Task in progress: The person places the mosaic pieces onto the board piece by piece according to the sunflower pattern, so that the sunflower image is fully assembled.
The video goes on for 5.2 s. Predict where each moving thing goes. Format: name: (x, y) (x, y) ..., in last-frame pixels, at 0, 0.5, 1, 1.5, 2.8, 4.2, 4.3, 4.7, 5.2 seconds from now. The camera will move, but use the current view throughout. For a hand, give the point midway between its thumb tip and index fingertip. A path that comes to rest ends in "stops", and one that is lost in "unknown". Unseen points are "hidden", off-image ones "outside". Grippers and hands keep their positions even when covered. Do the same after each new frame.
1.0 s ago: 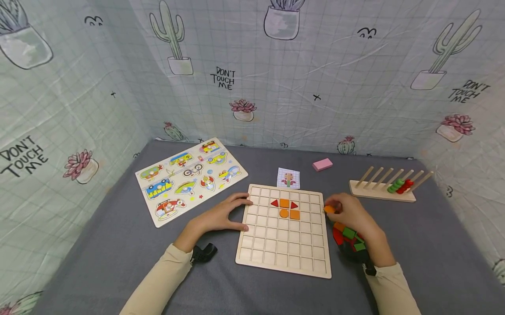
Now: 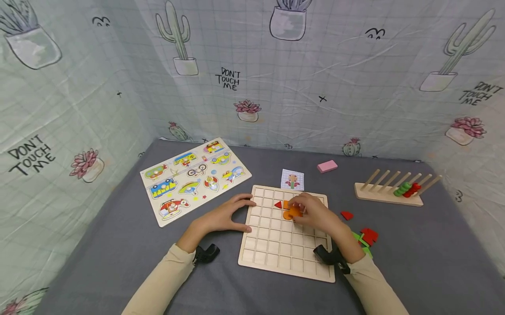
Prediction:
orange square tile: (294, 212) (280, 213) stops
orange square tile: (344, 229) (344, 229) (344, 229) (344, 229) (344, 229) (343, 222) (341, 221) (328, 221) (311, 222)
right hand: (290, 213) (275, 216) (276, 217) (279, 215) (335, 224) (337, 226) (335, 225) (323, 224) (306, 225)

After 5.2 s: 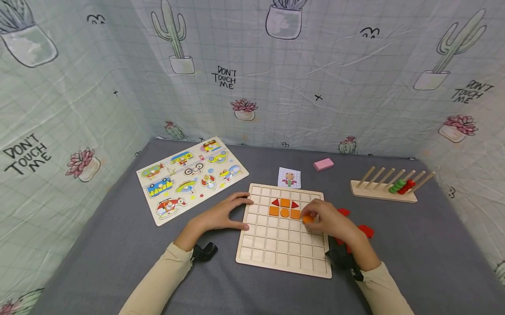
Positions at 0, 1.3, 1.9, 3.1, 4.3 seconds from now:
orange square tile: (308, 220) (284, 223) stops
right hand: (302, 222) (284, 225) (288, 225) (334, 227) (329, 225)

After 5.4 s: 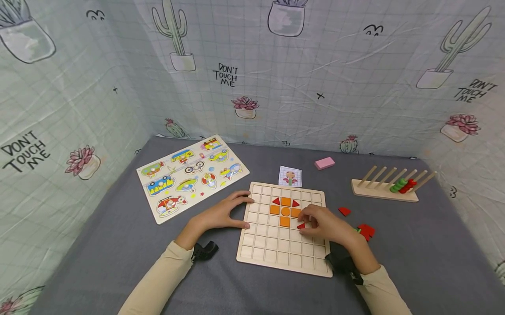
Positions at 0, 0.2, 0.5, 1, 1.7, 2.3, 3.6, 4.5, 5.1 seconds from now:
red triangle tile: (362, 227) (362, 227) (362, 227) (362, 227) (362, 227) (362, 227) (362, 227) (358, 221) (350, 220)
right hand: (298, 229) (300, 230) (297, 230) (295, 227) (293, 226) (300, 226) (357, 226) (354, 225) (347, 223)

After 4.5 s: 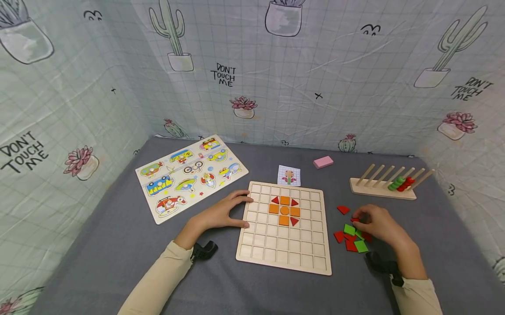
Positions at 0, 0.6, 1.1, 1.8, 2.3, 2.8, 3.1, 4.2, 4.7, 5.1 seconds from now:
red triangle tile: (356, 220) (348, 218) (324, 216) (291, 220) (276, 220) stops
right hand: (353, 224) (345, 222) (321, 221) (288, 224) (272, 223) (273, 225) (272, 224) (282, 221) (308, 219) (327, 222)

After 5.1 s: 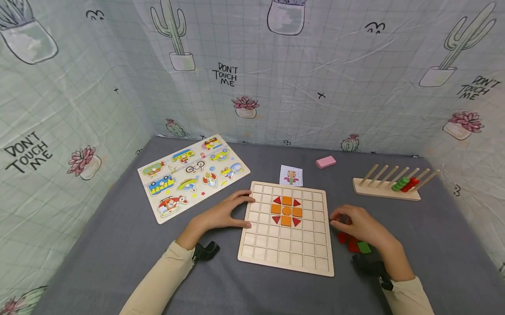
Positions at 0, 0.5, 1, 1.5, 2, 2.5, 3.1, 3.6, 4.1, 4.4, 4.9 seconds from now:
green square tile: (352, 230) (352, 230) (351, 229) (343, 225) (325, 228) (307, 232) (290, 235) (284, 234) stops
right hand: (329, 223) (344, 231) (345, 232) (337, 229) (319, 230) (301, 236) (286, 239) (283, 239) (283, 238) (286, 234) (306, 224)

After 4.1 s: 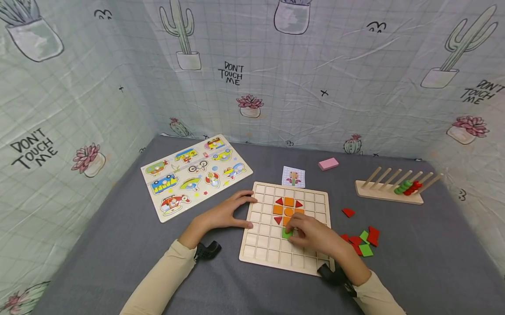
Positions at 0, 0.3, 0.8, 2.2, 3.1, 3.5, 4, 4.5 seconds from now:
red leaf-shaped tile: (348, 213) (348, 213) (348, 213) (348, 213) (341, 214) (332, 217) (320, 223) (304, 234)
right hand: (285, 238) (288, 234) (309, 225) (345, 216) (337, 217) (329, 219) (317, 227) (302, 238)

